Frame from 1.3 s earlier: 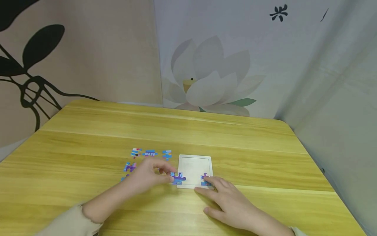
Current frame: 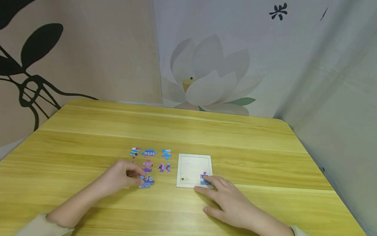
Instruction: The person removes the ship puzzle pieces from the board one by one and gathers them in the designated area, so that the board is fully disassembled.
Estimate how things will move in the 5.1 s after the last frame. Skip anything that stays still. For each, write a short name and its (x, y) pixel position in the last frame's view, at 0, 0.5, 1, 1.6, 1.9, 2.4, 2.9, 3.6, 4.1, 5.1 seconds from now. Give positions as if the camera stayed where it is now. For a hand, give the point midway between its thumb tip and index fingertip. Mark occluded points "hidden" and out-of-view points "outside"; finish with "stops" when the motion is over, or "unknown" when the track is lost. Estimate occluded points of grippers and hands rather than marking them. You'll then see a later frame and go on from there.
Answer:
left hand: (141, 180) (141, 181) (141, 182) (141, 180) (144, 176) (153, 175) (165, 176) (189, 177) (199, 177) (202, 179)

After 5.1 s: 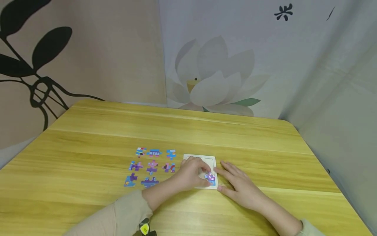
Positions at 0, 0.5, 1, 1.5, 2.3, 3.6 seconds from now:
blue and purple corner jigsaw piece: (210, 179) (211, 180) (209, 180) (194, 183) (170, 185) (168, 183)
left hand: (207, 179) (207, 176) (206, 174) (192, 177) (168, 179) (167, 180)

